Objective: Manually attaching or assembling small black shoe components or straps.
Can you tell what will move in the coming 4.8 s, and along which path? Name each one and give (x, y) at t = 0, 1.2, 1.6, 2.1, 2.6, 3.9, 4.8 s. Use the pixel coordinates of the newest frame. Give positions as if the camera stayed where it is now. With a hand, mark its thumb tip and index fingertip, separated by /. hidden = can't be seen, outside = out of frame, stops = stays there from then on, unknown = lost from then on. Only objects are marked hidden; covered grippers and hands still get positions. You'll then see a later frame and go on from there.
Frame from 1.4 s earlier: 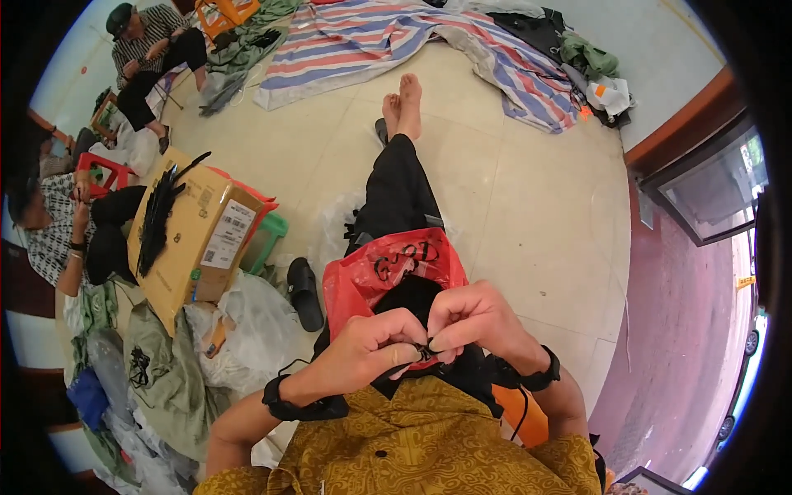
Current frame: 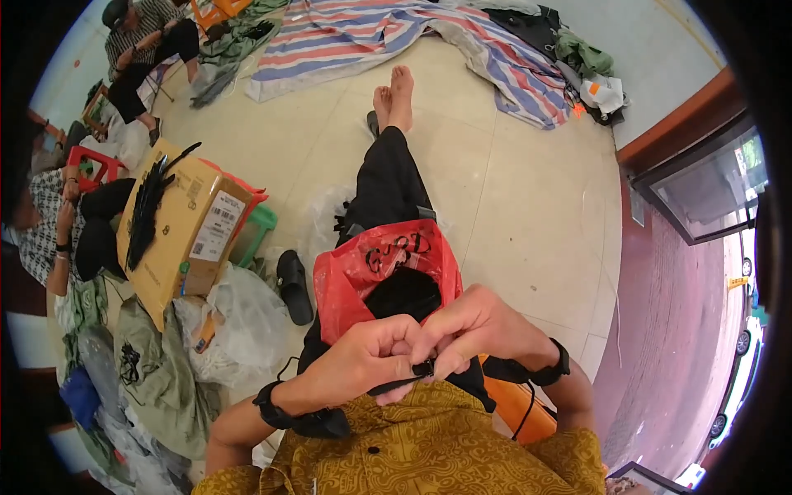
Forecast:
black shoe strap with small buckle: (421, 369) (410, 312) (404, 295) (412, 341) (411, 365) hidden hidden
left hand: (421, 362)/(418, 357) (400, 317)/(400, 309) (395, 309)/(393, 291) (385, 330)/(404, 317) (400, 370)/(405, 358) (367, 331)/(371, 313) (354, 270)/(354, 266)
right hand: (434, 369)/(420, 361) (425, 339)/(413, 307) (426, 305)/(434, 296) (425, 354)/(445, 350) (420, 378)/(435, 365) (427, 247)/(432, 244) (386, 305)/(373, 279)

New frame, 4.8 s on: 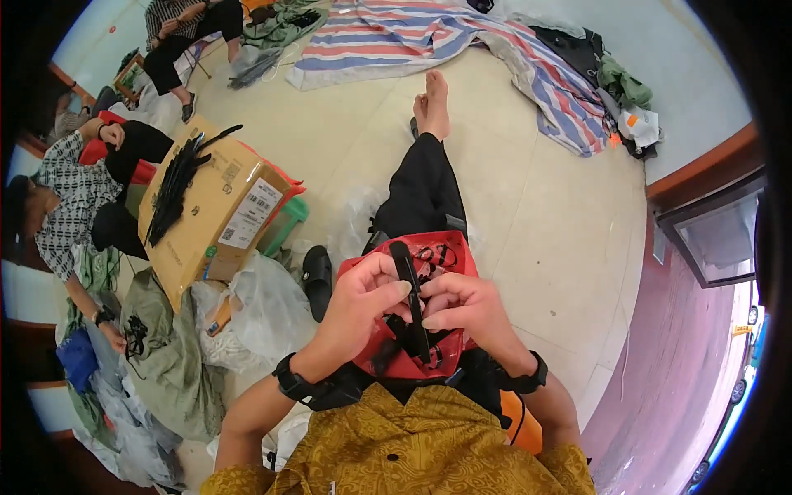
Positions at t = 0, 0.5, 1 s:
black shoe strap: (412, 297) (427, 273) (418, 300)
left hand: (403, 285)/(403, 281) (393, 252)/(399, 252) (431, 294)/(430, 288)
right hand: (429, 322)/(418, 295) (439, 298)/(438, 279) (434, 313)/(430, 294)

